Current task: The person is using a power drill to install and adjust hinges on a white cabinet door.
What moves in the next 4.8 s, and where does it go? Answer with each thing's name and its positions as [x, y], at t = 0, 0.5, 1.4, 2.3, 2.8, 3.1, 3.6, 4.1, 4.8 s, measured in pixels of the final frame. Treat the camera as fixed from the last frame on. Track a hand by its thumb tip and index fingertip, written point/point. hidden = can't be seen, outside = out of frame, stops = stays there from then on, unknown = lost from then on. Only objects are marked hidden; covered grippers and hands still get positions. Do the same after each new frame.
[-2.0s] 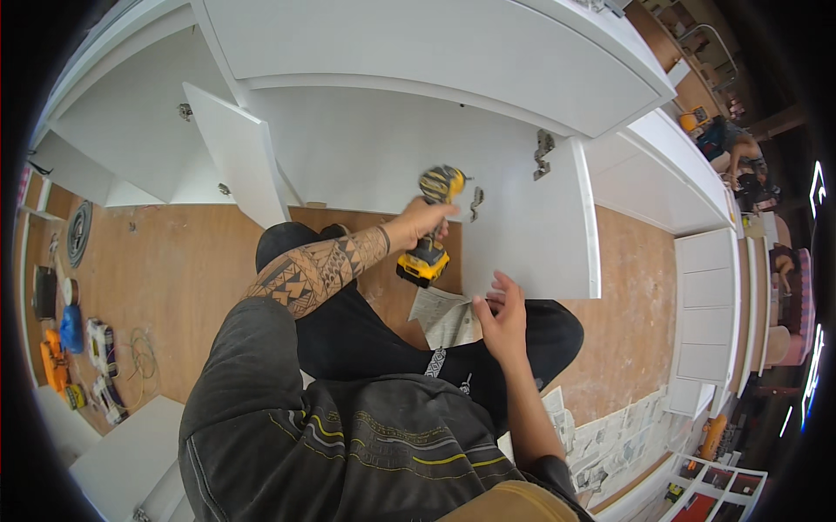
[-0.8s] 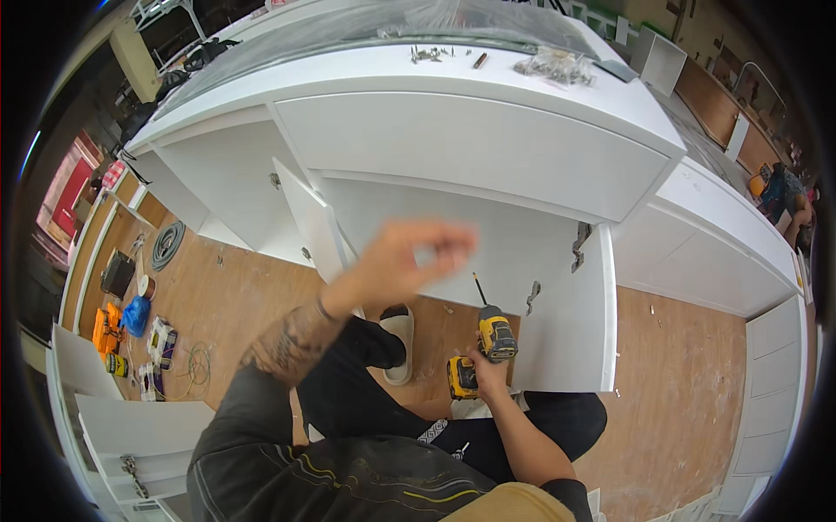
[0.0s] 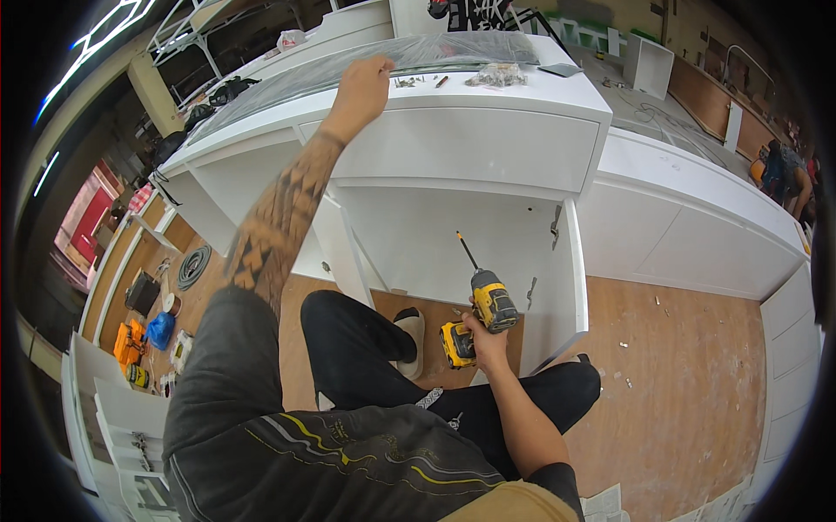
yellow and black cordless drill: [483, 313] [482, 328] [473, 329] [475, 317] [470, 319] [470, 315] [469, 313] stops
white cabinet door with hinges: [342, 251] [342, 251] [342, 251] [342, 251] [339, 247] [326, 257] [312, 281] [335, 310] [339, 295]
small metal screw: hidden [413, 242] hidden [402, 243] [414, 244] [418, 235] [418, 237] [419, 228] [424, 228]
left hand: [392, 81]/[394, 74] [411, 242]/[416, 238] [400, 228]/[408, 226] [398, 241]/[407, 242] [334, 193]/[319, 194] [315, 213]/[308, 214] [279, 247]/[273, 248] [295, 279]/[294, 273] [309, 268]/[309, 256]
right hand: [466, 319]/[476, 305] [461, 337]/[469, 315] [449, 339]/[453, 321] [457, 332]/[454, 312] [454, 331]/[455, 311] [453, 325]/[457, 305] [450, 326]/[453, 305] [449, 320]/[453, 299] [448, 319]/[454, 299]

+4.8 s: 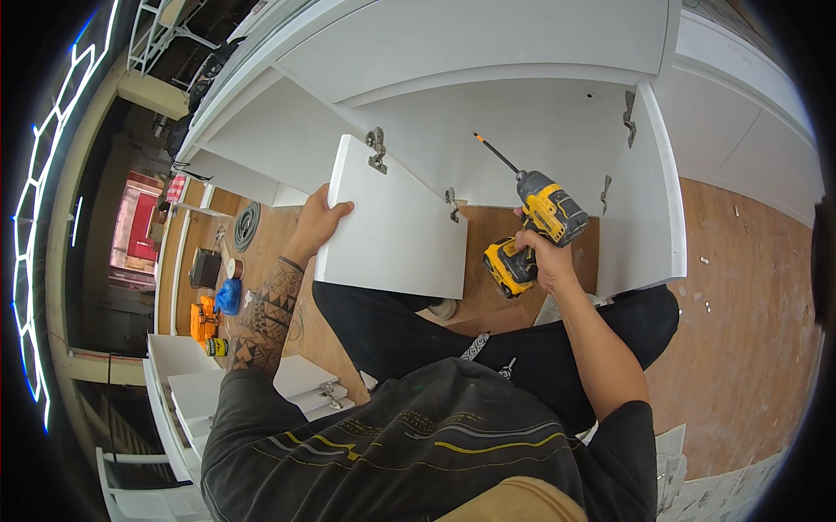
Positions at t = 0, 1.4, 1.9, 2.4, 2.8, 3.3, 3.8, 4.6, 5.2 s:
yellow and black cordless drill: [541, 222] [540, 223] [538, 223] [537, 223] [539, 224] [539, 228] [542, 237] [537, 248] [542, 227]
white cabinet door with hinges: [392, 224] [386, 197] [387, 196] [386, 197] [384, 193] [382, 199] stops
small metal screw: [473, 132] [474, 137] [472, 139] [470, 140] [472, 143] [469, 149] [464, 159] [451, 177] [460, 153]
left hand: [349, 205]/[347, 191] [348, 168]/[345, 156] [349, 168]/[345, 156] [348, 167]/[344, 155] [352, 156]/[340, 123] [362, 127]/[333, 120] [364, 125]/[343, 123] stops
right hand: [519, 237]/[523, 211] [518, 237]/[520, 213] [516, 240]/[519, 214] [516, 241]/[518, 214] [519, 240]/[521, 216] [520, 246]/[523, 219] [521, 253]/[520, 229] [520, 267]/[516, 244] [523, 243]/[521, 220]

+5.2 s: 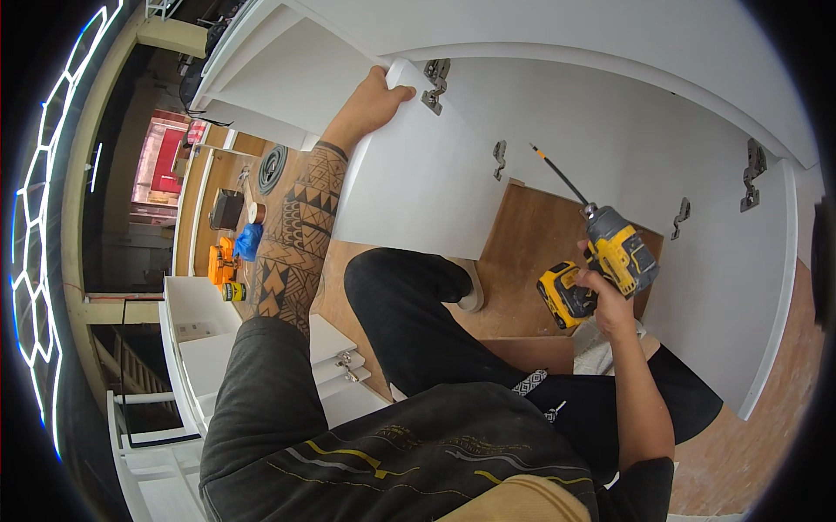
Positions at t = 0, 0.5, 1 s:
yellow and black cordless drill: [610, 261] [602, 160] [578, 129]
small metal screw: [532, 145] [486, 64] [455, 64]
right hand: [584, 274]/[588, 243] [578, 171]/[568, 151] [559, 143]/[546, 127]

